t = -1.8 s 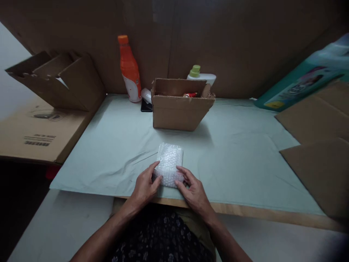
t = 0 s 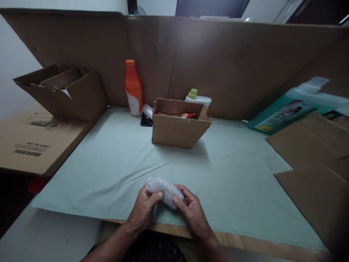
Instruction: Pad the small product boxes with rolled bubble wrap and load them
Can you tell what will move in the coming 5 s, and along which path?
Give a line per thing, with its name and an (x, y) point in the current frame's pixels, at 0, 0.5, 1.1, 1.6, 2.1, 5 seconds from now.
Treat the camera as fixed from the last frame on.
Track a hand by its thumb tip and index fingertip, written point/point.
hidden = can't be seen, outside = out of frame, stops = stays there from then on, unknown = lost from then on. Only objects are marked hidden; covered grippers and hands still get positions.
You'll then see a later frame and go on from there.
bubble wrap roll: (165, 191) (214, 130) (195, 125) hidden hidden hidden
left hand: (164, 191)/(163, 187) (169, 137)/(170, 115) (171, 128)/(178, 127) (167, 129)/(168, 111) (167, 131)/(157, 116) unknown
right hand: (171, 196)/(167, 187) (224, 135)/(221, 130) (194, 123)/(196, 122) (218, 109)/(215, 107) (193, 137)/(197, 131) (84, 146)/(84, 139)

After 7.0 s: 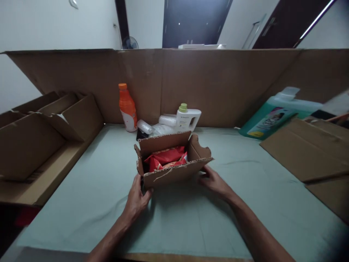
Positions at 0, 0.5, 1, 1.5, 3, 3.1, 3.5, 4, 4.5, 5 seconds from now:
small cardboard box with red packets: (170, 162) (184, 151) (186, 152) (179, 150) (179, 150) (179, 150) (179, 151) (170, 147) stops
bubble wrap roll: (145, 127) (145, 127) (148, 128) (136, 176) (181, 201) (177, 201) (171, 201) (171, 201) (168, 205) (171, 206)
left hand: (151, 187)/(148, 175) (149, 166)/(155, 155) (149, 127)/(151, 125) (126, 175)/(129, 171) (136, 197)/(138, 192) (137, 195)/(139, 184) (155, 167)/(154, 149) (148, 168)/(142, 150) (145, 217)/(151, 204) (150, 166)/(146, 149)
right hand: (196, 178)/(194, 166) (195, 174)/(198, 170) (197, 177)/(199, 175) (209, 178)/(209, 171) (219, 202)/(224, 200) (216, 203)/(224, 197) (189, 170)/(194, 160) (190, 166)/(193, 155) (204, 207)/(201, 197) (188, 171)/(191, 158)

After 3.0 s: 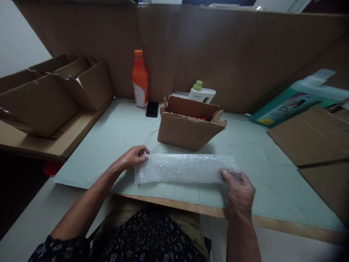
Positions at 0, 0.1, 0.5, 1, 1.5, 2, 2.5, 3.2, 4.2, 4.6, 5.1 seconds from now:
small cardboard box with red packets: (189, 125) (189, 125) (190, 127) (181, 122) (180, 124) (181, 123) (190, 119) stops
bubble wrap roll: (185, 169) (182, 169) (175, 169) (175, 169) (174, 171) (178, 169) (178, 169) (170, 182) (172, 176) stops
left hand: (148, 160)/(149, 157) (149, 159)/(150, 152) (165, 139)/(165, 124) (159, 139)/(155, 123) (154, 176)/(159, 168) (161, 137)/(158, 123) (157, 146)/(158, 136) (146, 188)/(150, 177) (157, 192)/(152, 202) (159, 189)/(159, 190) (157, 188)/(159, 176)
right hand: (221, 170)/(225, 169) (217, 171)/(225, 168) (197, 143)/(202, 137) (198, 141)/(202, 133) (205, 175)/(203, 168) (195, 145)/(200, 136) (210, 158)/(210, 152) (196, 147)/(190, 145) (182, 216)/(179, 195) (178, 197)/(183, 182) (174, 212)/(173, 199)

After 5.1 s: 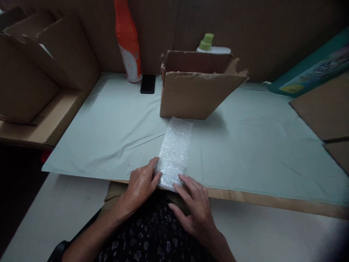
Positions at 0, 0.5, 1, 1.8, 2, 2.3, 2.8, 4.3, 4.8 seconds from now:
bubble wrap roll: (174, 156) (173, 161) (173, 158) (174, 163) (174, 163) (174, 159) (171, 163) (251, 39) (186, 52)
left hand: (157, 172)/(158, 159) (158, 186)/(163, 175) (160, 171)/(162, 161) (165, 180)/(170, 167) (163, 172)/(167, 162) (167, 170)/(169, 155) (164, 163)/(161, 150) (180, 95)/(187, 94) (174, 100)/(185, 94)
right hand: (175, 196)/(174, 184) (180, 187)/(174, 181) (179, 183)/(174, 176) (180, 179)/(177, 170) (182, 180)/(183, 167) (180, 175)/(176, 165) (179, 173)/(177, 164) (245, 68)/(238, 70) (190, 72)/(186, 74)

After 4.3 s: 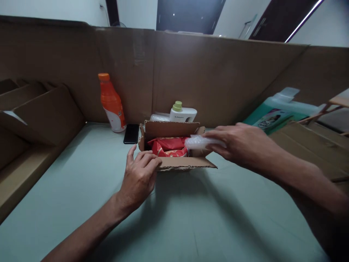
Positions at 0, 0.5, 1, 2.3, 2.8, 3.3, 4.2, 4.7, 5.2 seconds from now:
small cardboard box with red packets: (173, 149) (173, 150) (172, 149) (175, 148) (173, 171) (170, 193) (174, 198) (181, 201) (144, 196)
bubble wrap roll: (202, 143) (159, 144) (156, 145) outside stops
left hand: (155, 165)/(162, 163) (150, 169)/(160, 164) (152, 166)/(160, 162) (152, 166)/(141, 145) unknown
right hand: (206, 143)/(202, 141) (163, 140)/(161, 139) (151, 144)/(152, 145) (182, 161)/(181, 154) (172, 255)/(168, 230) (201, 200)/(200, 183) (200, 237)/(202, 216) (186, 234)/(191, 208) (167, 217)/(169, 206)

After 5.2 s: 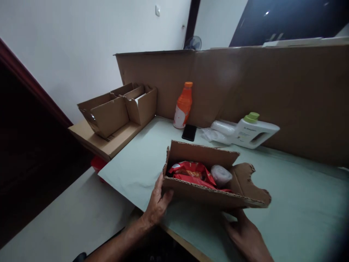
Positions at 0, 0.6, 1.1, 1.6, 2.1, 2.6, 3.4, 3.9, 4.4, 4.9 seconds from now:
small cardboard box with red packets: (207, 180) (131, 132) (119, 124) (118, 122) (119, 124) stops
left hand: (171, 188)/(165, 170) (120, 150)/(112, 144) (115, 140)/(106, 134) (106, 139)/(93, 135) unknown
right hand: (219, 212)/(221, 207) (151, 143)/(151, 135) (135, 132)/(141, 119) (145, 146)/(143, 140) (152, 155)/(149, 152) (151, 155)/(149, 152) (146, 174)/(146, 169) (302, 241)/(296, 228) unknown

